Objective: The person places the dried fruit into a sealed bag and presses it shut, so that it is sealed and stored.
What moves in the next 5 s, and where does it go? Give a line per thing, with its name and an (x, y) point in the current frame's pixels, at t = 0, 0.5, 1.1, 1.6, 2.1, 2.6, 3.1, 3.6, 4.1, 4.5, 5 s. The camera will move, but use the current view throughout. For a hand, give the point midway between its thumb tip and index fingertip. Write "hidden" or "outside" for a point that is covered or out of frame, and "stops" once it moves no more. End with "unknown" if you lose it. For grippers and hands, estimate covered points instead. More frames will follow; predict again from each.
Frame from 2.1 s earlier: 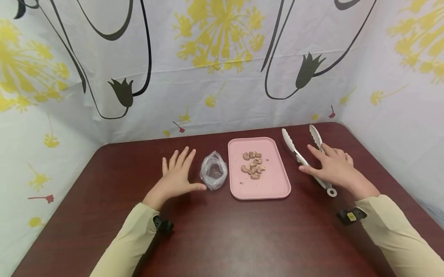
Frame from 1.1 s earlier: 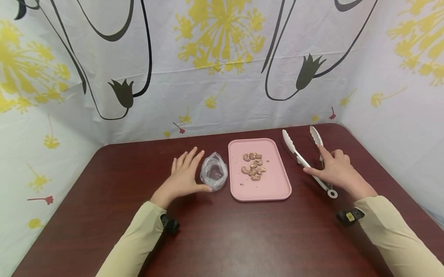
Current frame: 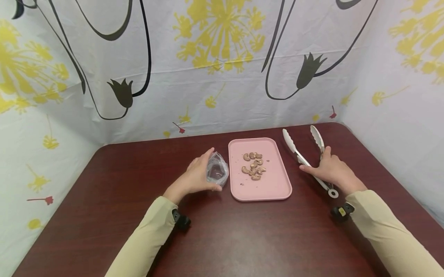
right hand: (319, 159) (319, 161) (320, 163) (319, 161) (321, 162) (321, 165) (324, 166) (324, 165) (319, 170) (313, 171) (307, 173)

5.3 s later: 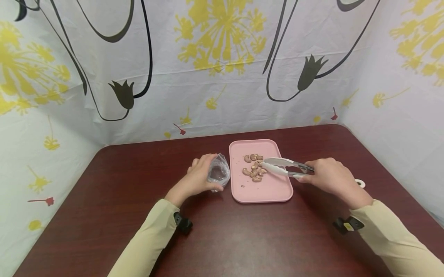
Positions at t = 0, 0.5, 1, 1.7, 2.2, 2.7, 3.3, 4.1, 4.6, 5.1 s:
white and steel tongs: (305, 170) (302, 169) (302, 168) (301, 166) (297, 166) (290, 165) (280, 166) (259, 168) (260, 169) (266, 171)
brown cashew: (259, 163) (259, 162) (259, 161) (258, 159) (254, 157) (246, 157) (235, 159) (217, 165) (217, 177) (217, 177)
right hand: (305, 176) (304, 176) (303, 175) (303, 174) (299, 172) (292, 171) (283, 170) (263, 172) (266, 171) (271, 173)

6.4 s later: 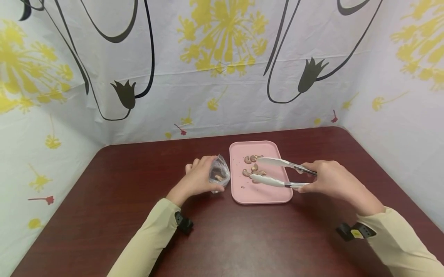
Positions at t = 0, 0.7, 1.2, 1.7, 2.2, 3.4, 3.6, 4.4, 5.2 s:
white and steel tongs: (301, 177) (309, 181) (310, 177) (308, 177) stops
right hand: (302, 182) (312, 185) (311, 182) (309, 182) stops

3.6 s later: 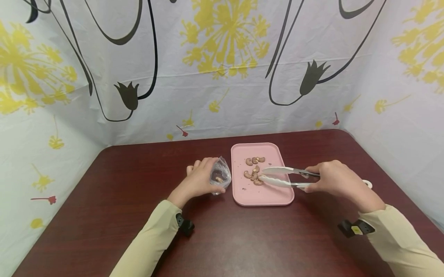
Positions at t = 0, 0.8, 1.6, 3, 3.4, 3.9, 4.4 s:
white and steel tongs: (307, 178) (306, 179) (307, 179) (281, 170) (266, 168) (258, 168) (259, 169)
brown cashew: (262, 175) (265, 175) (263, 175) (237, 167) (224, 167) (220, 168) (217, 175)
right hand: (308, 185) (308, 185) (308, 185) (282, 175) (269, 172) (261, 176) (261, 175)

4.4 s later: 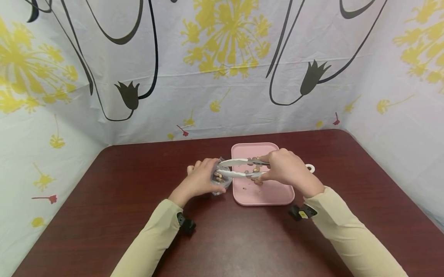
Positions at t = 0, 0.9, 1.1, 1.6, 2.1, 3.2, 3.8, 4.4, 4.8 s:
white and steel tongs: (259, 168) (274, 170) (280, 170) (294, 173) (303, 180) (306, 185) (306, 185) (299, 181) (286, 176)
brown cashew: (258, 183) (258, 183) (258, 183) (258, 183) (258, 183) (258, 182) (257, 182) (250, 176) (237, 172)
right hand: (262, 174) (276, 174) (282, 173) (297, 179) (305, 186) (307, 190) (307, 190) (301, 187) (289, 180)

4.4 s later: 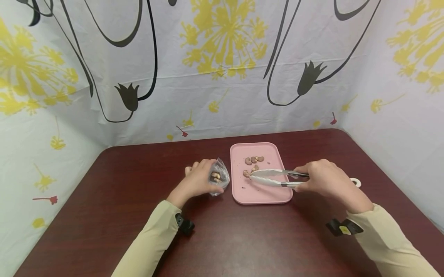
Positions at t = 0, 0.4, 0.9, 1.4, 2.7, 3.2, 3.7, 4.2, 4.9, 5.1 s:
white and steel tongs: (297, 179) (284, 175) (268, 171) (259, 170) (274, 170) (289, 166) (296, 169) stops
brown cashew: (248, 175) (236, 171) (223, 169) (217, 172) (218, 177) stops
right hand: (299, 185) (286, 178) (270, 175) (261, 174) (277, 173) (289, 170) (297, 173) (300, 178) stops

